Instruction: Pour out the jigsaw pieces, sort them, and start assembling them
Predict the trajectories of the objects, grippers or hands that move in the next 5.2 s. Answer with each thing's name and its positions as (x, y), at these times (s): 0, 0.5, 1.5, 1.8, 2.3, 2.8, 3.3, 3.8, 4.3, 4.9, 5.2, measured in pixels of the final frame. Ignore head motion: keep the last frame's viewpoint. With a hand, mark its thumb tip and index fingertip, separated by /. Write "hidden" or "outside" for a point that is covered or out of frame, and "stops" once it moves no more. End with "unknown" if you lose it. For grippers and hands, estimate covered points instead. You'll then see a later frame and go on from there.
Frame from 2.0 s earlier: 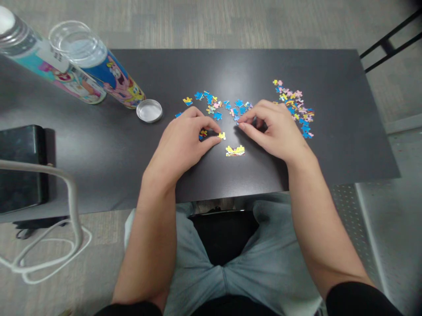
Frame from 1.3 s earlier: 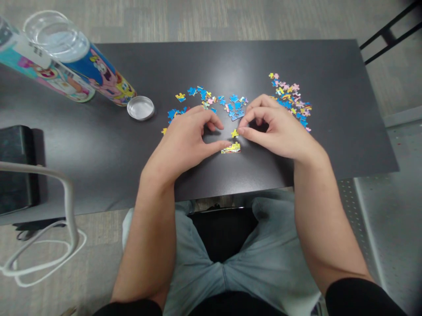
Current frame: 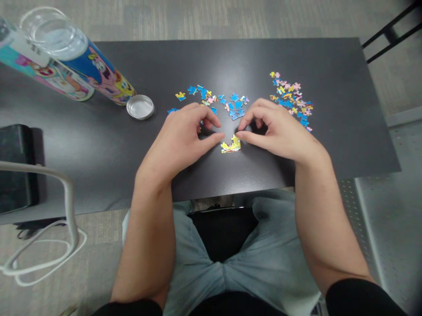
left hand: (219, 137)/(216, 131) (196, 134)/(192, 126) (197, 138)/(199, 133) (198, 136)/(201, 132) (181, 122)/(186, 116) (154, 126)/(159, 117) (174, 123)/(174, 114) (165, 118)/(163, 115) (165, 119)/(168, 113) (177, 136)/(178, 120) (183, 136)/(185, 119)
right hand: (236, 138)/(239, 134) (244, 129)/(246, 129) (233, 120)/(234, 119) (236, 114)/(237, 112) (252, 104)/(249, 100) (245, 106)/(241, 101) (241, 107)/(238, 102) (240, 108)/(236, 104) (226, 102)/(222, 97) (210, 100)/(213, 96) (209, 102)/(211, 97)

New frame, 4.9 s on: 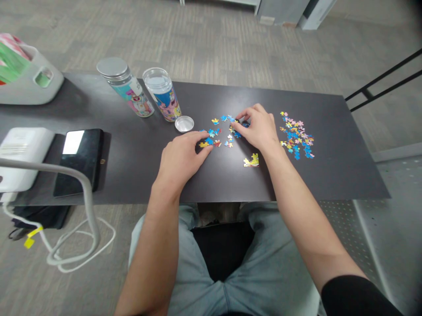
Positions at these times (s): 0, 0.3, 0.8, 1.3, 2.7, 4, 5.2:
yellow and blue jigsaw piece: (232, 128) (232, 128) (254, 119) (263, 144) (256, 150) (256, 151) (260, 152)
left hand: (207, 148)/(209, 136) (213, 149)/(215, 137) (229, 147)/(232, 137) (241, 163)/(239, 152) (243, 165)/(238, 152) (227, 145)/(222, 141) (214, 134)/(217, 134)
right hand: (233, 124)/(236, 122) (232, 126)/(234, 123) (250, 121)/(252, 120) (259, 143)/(263, 140) (250, 148)/(254, 142) (255, 153)/(259, 152) (251, 159)/(251, 152)

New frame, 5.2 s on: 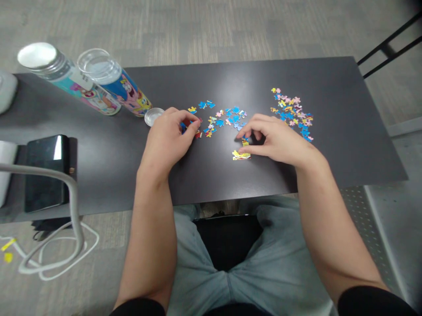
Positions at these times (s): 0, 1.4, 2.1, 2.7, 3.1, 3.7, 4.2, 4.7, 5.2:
red and white jigsaw piece: (198, 134) (198, 137) (215, 146) (230, 153) (232, 153) (233, 153) (232, 153) (224, 156) (222, 156)
white multicoloured jigsaw piece: (211, 127) (217, 133) stops
left hand: (194, 126)/(198, 126) (194, 141)/(197, 136) (210, 150)/(213, 146) (224, 156)/(228, 153) (226, 158)/(229, 153) (226, 156)/(228, 154) (226, 157)/(228, 154) (223, 162)/(216, 158) (219, 158)/(220, 157)
right hand: (237, 152)/(238, 142) (221, 138)/(218, 134) (233, 132)/(230, 126) (237, 135)/(236, 128) (234, 143)/(234, 132) (236, 153)/(232, 139) (236, 154)/(233, 140) (235, 154)/(232, 139) (235, 143)/(235, 135)

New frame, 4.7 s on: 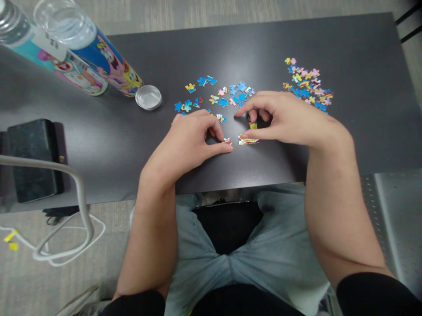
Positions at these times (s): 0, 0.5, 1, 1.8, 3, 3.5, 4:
red and white jigsaw piece: (228, 141) (225, 142) (216, 146) (207, 142) stops
pink jigsaw piece: (223, 90) (223, 90) (223, 90) (223, 90) (223, 98) (223, 127) (225, 129)
left hand: (225, 149)/(218, 144) (222, 144)/(223, 143) (214, 148)/(218, 144) (183, 130)/(181, 128) (176, 127)/(187, 115) (176, 112)/(187, 91) (202, 119)/(214, 110)
right hand: (240, 140)/(237, 122) (240, 127)/(239, 117) (239, 117)/(240, 113) (226, 101)/(224, 94) (218, 104)/(228, 100) (222, 131)/(233, 127) (253, 113)/(259, 113)

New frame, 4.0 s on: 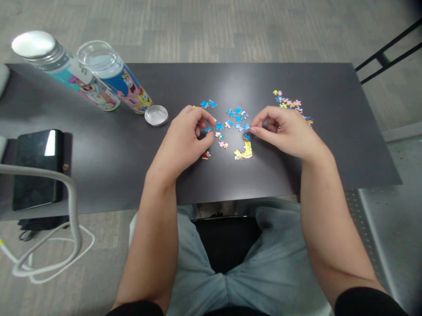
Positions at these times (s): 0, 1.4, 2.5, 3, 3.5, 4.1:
left hand: (203, 136)/(214, 129) (213, 137)/(219, 133) (207, 145)/(216, 136) (208, 144)/(213, 136) (209, 145)/(213, 137) (212, 139)/(216, 133)
right hand: (248, 132)/(252, 132) (242, 130)/(245, 129) (226, 148)/(222, 146) (228, 149)/(224, 143) (229, 149)/(230, 143) (247, 149)/(247, 138)

